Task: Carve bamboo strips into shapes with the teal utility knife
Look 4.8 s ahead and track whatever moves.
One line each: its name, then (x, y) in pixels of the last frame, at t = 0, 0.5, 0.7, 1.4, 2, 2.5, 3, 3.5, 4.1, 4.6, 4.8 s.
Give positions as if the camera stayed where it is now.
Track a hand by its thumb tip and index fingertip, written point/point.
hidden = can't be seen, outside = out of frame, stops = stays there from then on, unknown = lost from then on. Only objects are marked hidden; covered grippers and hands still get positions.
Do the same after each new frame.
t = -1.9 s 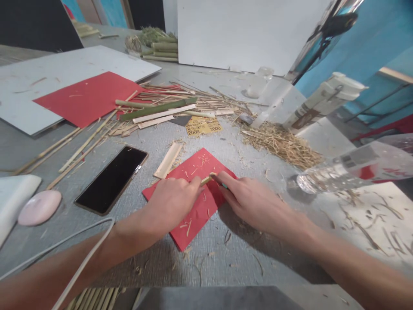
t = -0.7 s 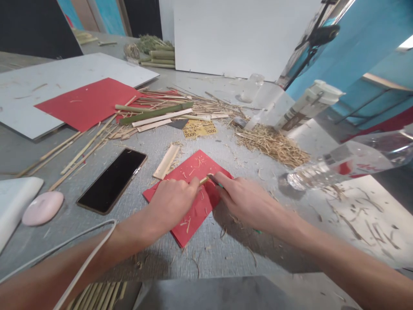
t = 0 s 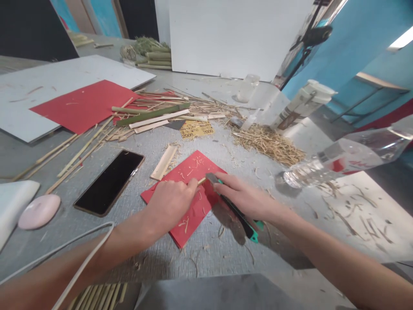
teal and black utility knife: (232, 208) (211, 179) (210, 179) (210, 179) (237, 190) (242, 192) (243, 193) (245, 190) (234, 201) (235, 204) (236, 204)
left hand: (194, 188)/(186, 188) (195, 189)/(187, 187) (195, 189)/(186, 188) (194, 190)/(186, 189) (203, 186)/(207, 174) (205, 190)/(206, 179) (205, 190)/(202, 182) (205, 186)/(203, 178) (203, 186)/(204, 181) (198, 187)/(201, 184) (198, 186)/(203, 182)
right hand: (213, 183)/(214, 192) (224, 191)/(217, 189) (225, 193)/(217, 191) (221, 189)/(215, 190) (217, 170)/(218, 172) (221, 169)/(227, 179) (222, 169)/(226, 177) (225, 165)/(230, 171) (215, 177)/(216, 183) (213, 184)/(214, 186) (214, 185)/(215, 186)

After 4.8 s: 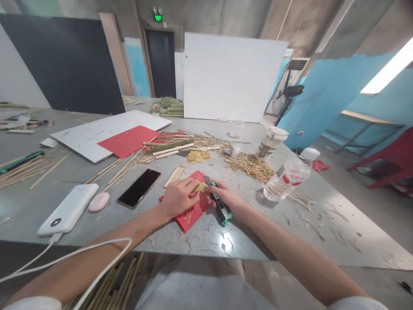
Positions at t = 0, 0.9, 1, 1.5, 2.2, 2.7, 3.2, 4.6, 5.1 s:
teal and black utility knife: (218, 202) (229, 189) (224, 193) (218, 191) (210, 185) (203, 206) (201, 212) (201, 202) (200, 211)
flat yellow-green bamboo strip: (199, 188) (204, 176) (199, 180) (193, 204) (190, 217) (189, 212) (190, 213) (190, 209) (190, 206)
left hand: (195, 192)/(199, 189) (196, 182)/(195, 182) (197, 181)/(195, 185) (190, 214)/(187, 223) (186, 222)/(183, 237) (188, 219)/(187, 235) (189, 218)/(187, 233) (188, 224)/(195, 225) (187, 223)/(193, 227)
right hand: (204, 188)/(206, 191) (215, 173)/(217, 177) (215, 173)/(216, 177) (206, 189)/(210, 193) (211, 186)/(209, 186) (204, 209)/(206, 209) (200, 216)/(204, 216) (202, 204)/(203, 203) (200, 214)/(201, 213)

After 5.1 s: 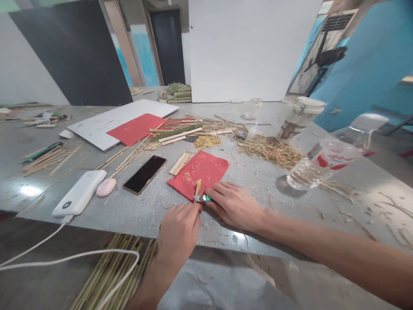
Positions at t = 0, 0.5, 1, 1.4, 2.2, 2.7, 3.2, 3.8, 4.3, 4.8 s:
teal and black utility knife: (207, 199) (207, 198) (209, 189) (208, 201) (210, 191) (208, 197) (212, 188) (208, 198) (212, 193) (218, 183)
right hand: (207, 203)/(209, 201) (207, 201)/(211, 199) (209, 194)/(211, 191) (207, 205)/(209, 200) (210, 195)/(210, 191) (208, 200)/(211, 199) (212, 191)/(213, 189) (208, 203)/(210, 199) (212, 196)/(211, 191) (219, 184)/(222, 187)

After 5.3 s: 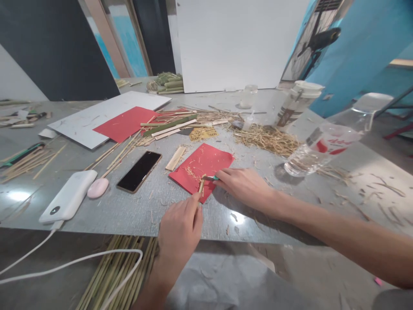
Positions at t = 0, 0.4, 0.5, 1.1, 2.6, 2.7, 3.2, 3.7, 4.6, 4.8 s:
teal and black utility knife: (214, 178) (208, 179) (208, 179) (212, 179) (216, 180) (214, 181) (214, 180) (222, 182) (217, 181) (214, 182)

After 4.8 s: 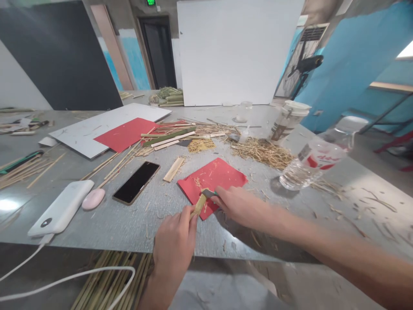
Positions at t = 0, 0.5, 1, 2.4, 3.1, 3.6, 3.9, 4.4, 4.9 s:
teal and black utility knife: (212, 194) (216, 195) (218, 194) (224, 190) (225, 189) (225, 185) (225, 188) (207, 205) (206, 208)
flat yellow-green bamboo strip: (199, 206) (201, 207) (205, 213) (200, 203) (201, 204) (199, 209) (197, 208) (194, 209) (193, 208)
left hand: (192, 215)/(194, 215) (195, 218)/(197, 213) (199, 221)/(203, 218) (148, 192)/(144, 182) (192, 219)/(193, 212) (191, 217)/(189, 229) (191, 216)/(189, 230) (188, 218)/(187, 233) (191, 219)/(189, 235)
right hand: (214, 197)/(221, 204) (209, 202)/(206, 194) (211, 201)/(221, 200) (219, 195)/(223, 197) (219, 194)/(224, 195) (220, 188)/(225, 190) (218, 188)/(223, 188) (210, 207)/(215, 209) (208, 212)/(216, 215)

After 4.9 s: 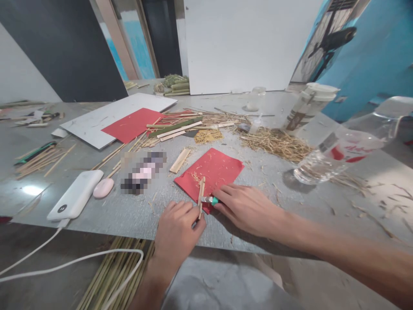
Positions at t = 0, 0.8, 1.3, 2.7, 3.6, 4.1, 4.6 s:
teal and black utility knife: (213, 201) (218, 186) (215, 194) (217, 192) (217, 195) (218, 195) (219, 191)
right hand: (215, 204)/(224, 208) (219, 189)/(224, 191) (218, 194)/(223, 195) (218, 196)/(224, 196) (218, 195)/(225, 196) (218, 199)/(224, 201) (219, 195)/(225, 196)

